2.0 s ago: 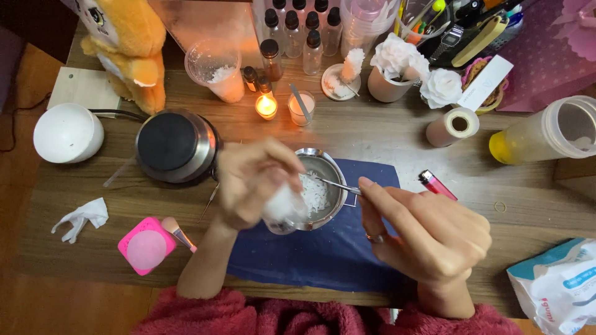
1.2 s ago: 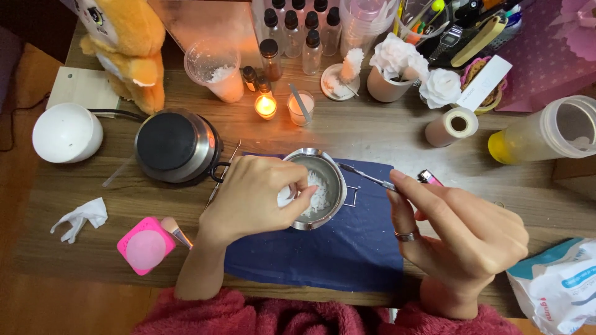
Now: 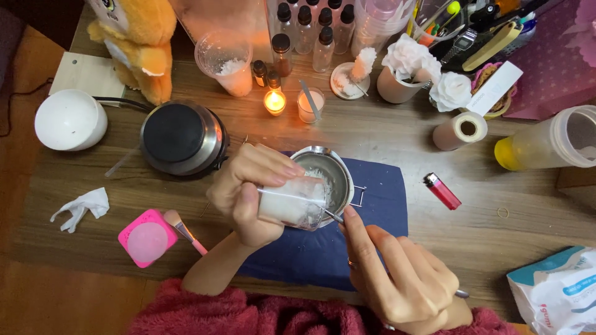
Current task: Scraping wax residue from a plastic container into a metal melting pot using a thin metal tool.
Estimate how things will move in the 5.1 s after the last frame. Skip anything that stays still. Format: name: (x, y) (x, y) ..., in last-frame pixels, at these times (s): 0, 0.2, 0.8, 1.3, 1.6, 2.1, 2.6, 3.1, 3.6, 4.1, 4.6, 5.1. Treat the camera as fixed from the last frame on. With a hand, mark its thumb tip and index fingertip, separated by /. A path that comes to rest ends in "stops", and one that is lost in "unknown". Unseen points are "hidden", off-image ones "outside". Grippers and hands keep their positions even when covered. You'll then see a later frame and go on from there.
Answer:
small clear cup with white wax: (292, 202) (302, 201) (293, 201) (293, 197) (288, 182) (259, 155) (308, 194) (300, 192) (258, 160) (293, 177) (295, 187) (302, 196)
thin metal spatula tool: (338, 220) (338, 220) (329, 219) (329, 212) (322, 197) (317, 184) (361, 182) (393, 178) (346, 207) (329, 206) (332, 212) (333, 212)
left hand: (249, 184)/(278, 185) (268, 191)/(289, 192) (257, 169)/(282, 181) (258, 160)/(282, 175) (263, 144)/(280, 157) (235, 115)/(249, 126) (331, 174)/(337, 168) (340, 183)/(344, 173) (230, 121)/(260, 124) (276, 134)/(296, 157) (275, 146)/(297, 169) (284, 151)/(304, 173)
right hand: (355, 228)/(349, 209) (355, 229)/(350, 208) (343, 236)/(342, 208) (343, 241)/(340, 204) (348, 213)/(332, 190) (348, 205)/(331, 182) (385, 178)/(377, 181) (413, 180)/(406, 171) (375, 209)/(363, 197) (361, 212)/(346, 196) (353, 223)/(346, 201) (350, 221)/(345, 203)

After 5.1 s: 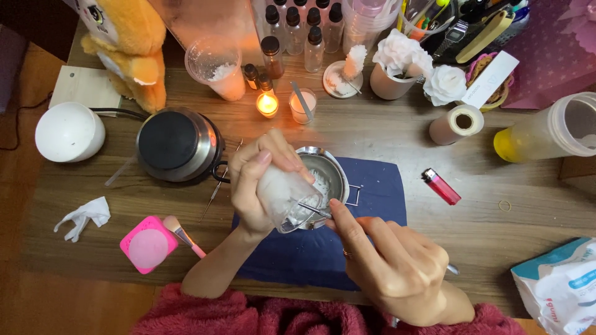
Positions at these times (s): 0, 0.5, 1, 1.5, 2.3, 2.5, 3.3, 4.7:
small clear cup with white wax: (289, 197) (293, 201) (298, 194) (319, 174) (304, 168) (303, 170) (312, 175) (276, 164)
thin metal spatula tool: (321, 212) (328, 216) (326, 215) (346, 191) (352, 186) (350, 187) (340, 194) (333, 197)
left hand: (268, 153)/(290, 175) (274, 160)/(302, 180) (275, 155)/(304, 178) (310, 160)/(320, 156) (298, 142)/(307, 149) (297, 144)/(304, 154) (300, 137)/(309, 158) (267, 123)/(281, 144)
right hand: (338, 221)/(333, 203) (345, 226)/(341, 208) (339, 228)/(341, 210) (363, 198)/(361, 192) (372, 195)/(367, 186) (369, 194)/(364, 185) (357, 205)/(353, 197) (356, 203)/(348, 194)

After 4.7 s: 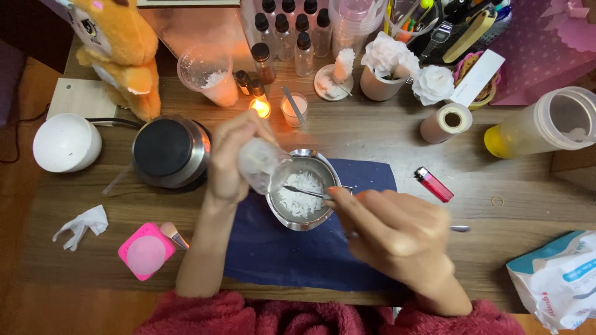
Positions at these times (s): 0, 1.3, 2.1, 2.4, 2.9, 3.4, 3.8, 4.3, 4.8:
small clear cup with white wax: (264, 166) (294, 190) (286, 178) (287, 175) (286, 171) (272, 169) (267, 168) (271, 190) (294, 198)
thin metal spatula tool: (319, 195) (319, 207) (311, 195) (311, 191) (308, 183) (300, 183) (294, 184) (342, 190) (343, 181)
left hand: (254, 126)/(269, 147) (273, 140)/(296, 172) (259, 126)/(281, 155) (258, 123)/(279, 152) (258, 123)/(278, 148) (244, 117)/(265, 144) (240, 116)/(256, 140) (266, 159)/(282, 175) (315, 174)/(318, 186)
right hand: (342, 201)/(333, 192) (336, 214)/(334, 210) (317, 198)/(327, 204) (318, 192)/(328, 204) (315, 188)/(323, 192) (323, 195)/(316, 191) (314, 189)/(310, 189) (363, 184)/(361, 188) (358, 180)/(358, 176)

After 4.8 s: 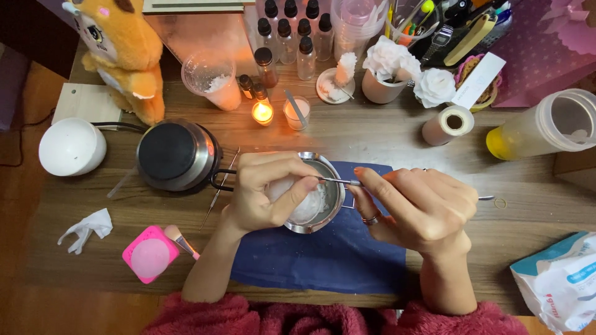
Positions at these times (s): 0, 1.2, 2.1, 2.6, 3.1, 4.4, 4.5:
small clear cup with white wax: (298, 198) (283, 178) (280, 197) (277, 198) (260, 144) (283, 181) (284, 189)
thin metal spatula tool: (346, 181) (309, 190) (349, 193) (362, 190) (369, 192) (338, 204) (337, 205)
left hand: (318, 175)/(321, 186) (265, 135)/(284, 160) (308, 176)/(310, 179) (311, 192)/(318, 182) (234, 109)/(252, 123) (258, 155)/(288, 163) (262, 164)/(294, 169)
right hand: (361, 181)/(361, 176) (338, 202)/(316, 184) (372, 196)/(364, 187) (377, 189)/(376, 189) (391, 191)/(383, 189) (383, 204)/(354, 200) (377, 208)/(353, 200)

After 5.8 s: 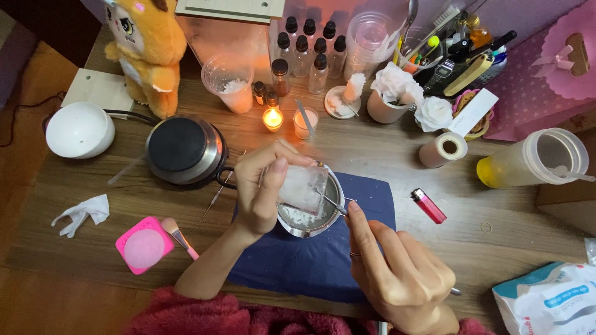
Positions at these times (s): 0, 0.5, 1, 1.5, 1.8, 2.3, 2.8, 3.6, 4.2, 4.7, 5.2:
small clear cup with white wax: (300, 187) (307, 191) (304, 181) (301, 182) (288, 178) (284, 169) (298, 186) (301, 214) (288, 191) (289, 172) (291, 179)
thin metal spatula tool: (339, 208) (340, 214) (332, 201) (330, 199) (323, 191) (320, 181) (362, 189) (378, 180) (363, 212) (349, 205) (336, 202)
left hand: (282, 161)/(309, 168) (292, 160)/(314, 176) (295, 148)/(309, 169) (295, 148)/(305, 169) (283, 142)/(299, 161) (273, 133)/(294, 149) (299, 159)/(310, 174) (321, 184)/(313, 202) (279, 133)/(326, 146) (293, 159)/(310, 148) (275, 145)/(303, 146)
right hand: (358, 216)/(352, 203) (358, 237)/(354, 210) (346, 220)/(345, 203) (348, 221)/(342, 202) (350, 208)/(336, 189) (345, 188)/(333, 183) (386, 185)/(376, 189) (401, 177)/(388, 181) (402, 206)/(374, 208) (382, 209)/(362, 202) (361, 209)/(347, 199)

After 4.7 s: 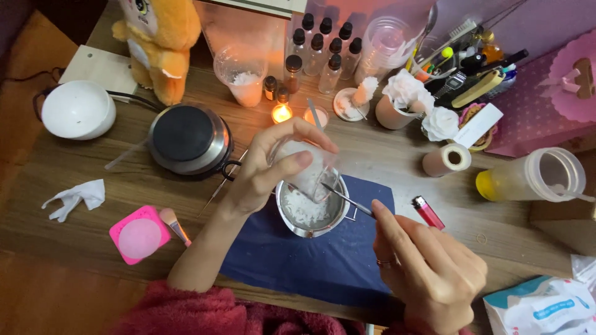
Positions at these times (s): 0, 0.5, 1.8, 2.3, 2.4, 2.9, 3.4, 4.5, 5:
small clear cup with white wax: (305, 170) (307, 178) (278, 160) (279, 163) (282, 163) (299, 170) (299, 169) (297, 164) (293, 161)
thin metal spatula tool: (362, 208) (346, 204) (321, 214) (316, 209) (316, 210) (323, 214) (317, 212) (310, 204) (305, 202)
left hand: (312, 158)/(328, 147) (297, 142)/(318, 145) (265, 128)/(279, 127) (271, 127)/(275, 129) (277, 128)/(277, 132) (298, 142)/(295, 145) (294, 141)/(292, 145) (291, 140)/(286, 140) (282, 136)/(282, 135)
right hand: (395, 214)/(376, 206) (371, 213)/(358, 201) (359, 250)/(335, 224) (361, 242)/(331, 220) (360, 242)/(329, 221) (371, 260)/(338, 223) (360, 257)/(327, 223) (347, 252)/(320, 216) (339, 248)/(315, 213)

